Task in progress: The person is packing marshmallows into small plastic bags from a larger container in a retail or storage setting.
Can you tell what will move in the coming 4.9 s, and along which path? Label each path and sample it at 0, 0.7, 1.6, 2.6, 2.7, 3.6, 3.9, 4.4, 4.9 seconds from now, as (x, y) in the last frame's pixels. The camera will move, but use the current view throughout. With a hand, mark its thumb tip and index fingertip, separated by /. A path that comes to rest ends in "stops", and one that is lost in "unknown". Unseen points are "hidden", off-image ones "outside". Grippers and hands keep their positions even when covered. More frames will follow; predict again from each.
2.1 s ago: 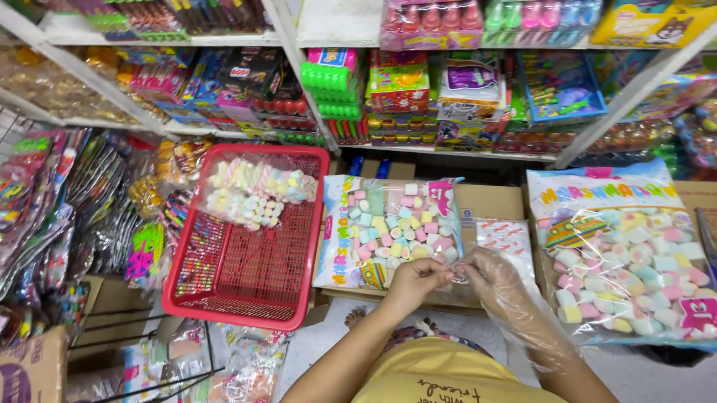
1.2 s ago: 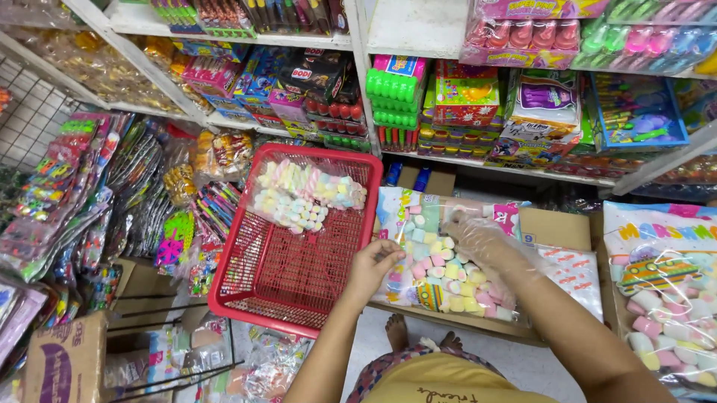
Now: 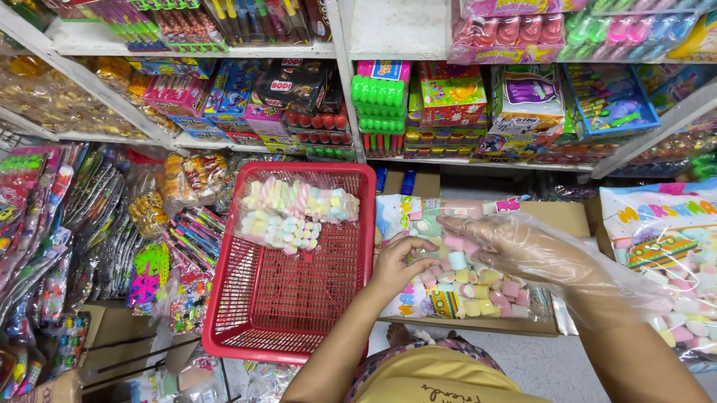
small clear plastic bag: (446, 237) (452, 233) (445, 234) (438, 245) (439, 248) (429, 246) stops
handful of pink, blue and yellow marshmallows: (457, 241) (453, 235) (447, 241) (438, 248) (438, 251) (428, 251) stops
left hand: (435, 262)/(432, 251) (422, 232)/(437, 219) (424, 257)/(433, 232) (424, 237)/(430, 229) (423, 239)/(427, 234) (416, 236)/(421, 227) (418, 231)/(424, 229) (419, 233)/(422, 225) (428, 238)/(429, 230)
right hand: (483, 251)/(443, 224) (468, 239)/(469, 232) (473, 218)/(445, 211) (459, 240)/(446, 231) (452, 240)/(441, 235) (438, 236)/(435, 230) (439, 240)/(436, 241) (431, 240)/(435, 241) (436, 236)/(435, 233)

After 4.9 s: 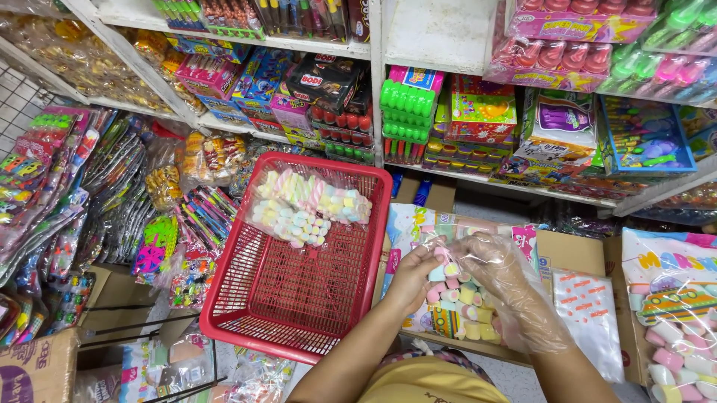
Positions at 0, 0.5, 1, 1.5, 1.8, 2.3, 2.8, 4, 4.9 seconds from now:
left hand: (444, 253)/(445, 245) (440, 253)/(439, 232) (438, 250)/(439, 238) (440, 250)/(439, 238) (448, 251)/(448, 249) (439, 249)/(439, 257) (431, 246)/(434, 256) (441, 250)/(445, 255) (441, 243)/(446, 251)
right hand: (453, 253)/(452, 250) (455, 256)/(456, 252) (456, 259)/(454, 250) (449, 256)/(448, 244) (445, 259)/(449, 256) (442, 258)/(452, 257) (443, 264)/(449, 267) (449, 273)/(448, 262) (453, 265)/(458, 250)

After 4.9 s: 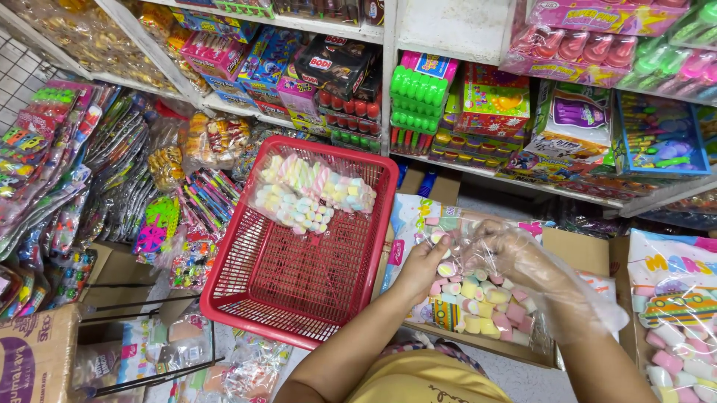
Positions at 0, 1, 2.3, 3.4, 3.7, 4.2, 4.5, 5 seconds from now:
small clear plastic bag: (450, 251) (398, 235) (460, 248) (453, 242) (453, 240) (453, 242) (453, 242) (454, 248)
handful of pink, blue and yellow marshmallows: (443, 253) (393, 237) (440, 258) hidden hidden hidden hidden hidden
handful of yellow marshmallows: hidden (489, 251) (470, 249) (459, 244) (461, 242) (459, 244) (459, 245) (460, 250)
left hand: (445, 234)/(450, 243) (372, 214)/(401, 218) (429, 232)/(448, 236) (453, 236)/(450, 234) (454, 233)/(452, 232) (454, 236)/(452, 232) (455, 236)/(456, 234) (457, 246)/(458, 238)
right hand: (457, 256)/(463, 242) (495, 262)/(487, 241) (494, 240)/(496, 231) (470, 247)/(470, 239) (468, 242)/(475, 236) (471, 250)/(473, 239) (478, 231)/(477, 226) (471, 241)/(472, 236)

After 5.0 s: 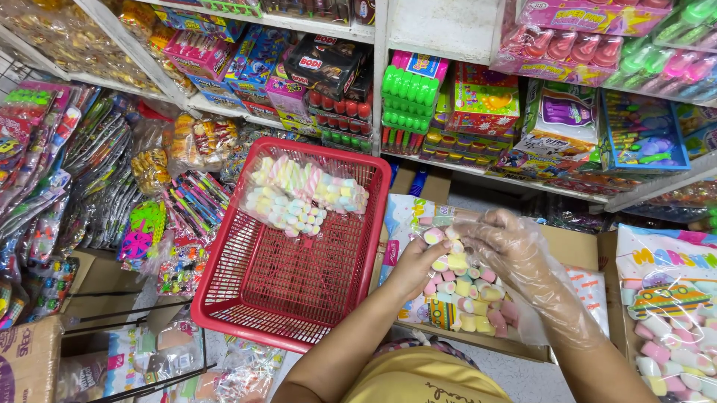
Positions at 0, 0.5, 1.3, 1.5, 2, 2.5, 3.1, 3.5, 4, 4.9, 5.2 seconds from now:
left hand: (450, 244)/(450, 236) (446, 235)/(444, 234) (447, 223)/(443, 223) (451, 219)/(444, 223) (452, 224)/(450, 221) (452, 235)/(451, 226) (458, 236)/(450, 227) (459, 243)/(446, 223) (456, 242)/(445, 228) (447, 232)/(437, 224) (434, 233)/(433, 231)
right hand: (464, 239)/(465, 235) (460, 238)/(467, 238) (460, 232)/(467, 236) (462, 237)/(467, 236) (469, 241)/(483, 229) (474, 243)/(485, 243) (469, 245)/(471, 248) (480, 262)/(463, 260) (461, 258)/(460, 257) (456, 235)/(450, 234) (481, 248)/(465, 227)

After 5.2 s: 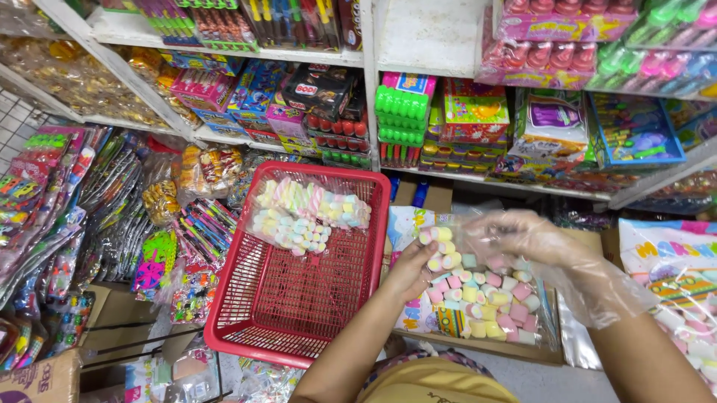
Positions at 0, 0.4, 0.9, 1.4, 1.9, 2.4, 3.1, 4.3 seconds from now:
small clear plastic bag: (445, 246) (388, 239) (378, 239) (397, 242) (407, 246) (416, 253) (436, 265) (445, 253)
handful of yellow marshmallows: (447, 249) (390, 243) (380, 241) (399, 245) (410, 248) (418, 255) (432, 267) hidden
handful of white marshmallows: hidden hidden hidden hidden hidden (474, 238) (479, 252) (461, 259)
left hand: (437, 240)/(438, 238) (378, 232)/(387, 231) (370, 233)/(377, 228) (391, 235)/(400, 234) (402, 238)/(409, 238) (412, 244)/(415, 242) (427, 266)/(430, 252) (455, 263)/(443, 242)
right hand: (485, 250)/(467, 231) (468, 268)/(453, 254) (470, 286)/(464, 282) (482, 257)/(474, 246) (481, 304)/(465, 300) (470, 264)/(470, 258) (483, 261)/(465, 243) (472, 259)/(471, 257)

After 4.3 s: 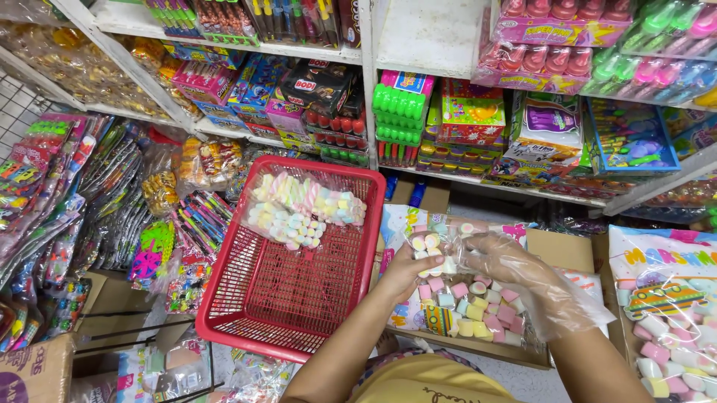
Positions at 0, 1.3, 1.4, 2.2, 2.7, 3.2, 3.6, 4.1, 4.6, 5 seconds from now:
small clear plastic bag: (435, 251) (429, 249) (428, 250) (429, 253) (431, 257) (431, 254) (430, 253) (429, 254) (414, 247) (386, 236)
handful of white marshmallows: (450, 257) (442, 252) (442, 252) (445, 257) (447, 260) (444, 252) (443, 252) (440, 253) (426, 251) hidden
left hand: (444, 261)/(434, 240) (436, 256)/(423, 230) (436, 257)/(424, 231) (436, 251)/(421, 230) (436, 256)/(424, 238) (425, 257)/(415, 245) (435, 252)/(421, 235) (429, 245)/(427, 240) (410, 233)/(409, 230) (367, 220)/(383, 216)
right hand: (461, 257)/(460, 256) (453, 250)/(454, 241) (445, 253)/(442, 243) (455, 268)/(456, 252) (451, 273)/(453, 257) (450, 249)/(452, 241) (454, 252)/(463, 248) (463, 259)/(478, 260) (502, 237)/(491, 233) (461, 244)/(472, 259)

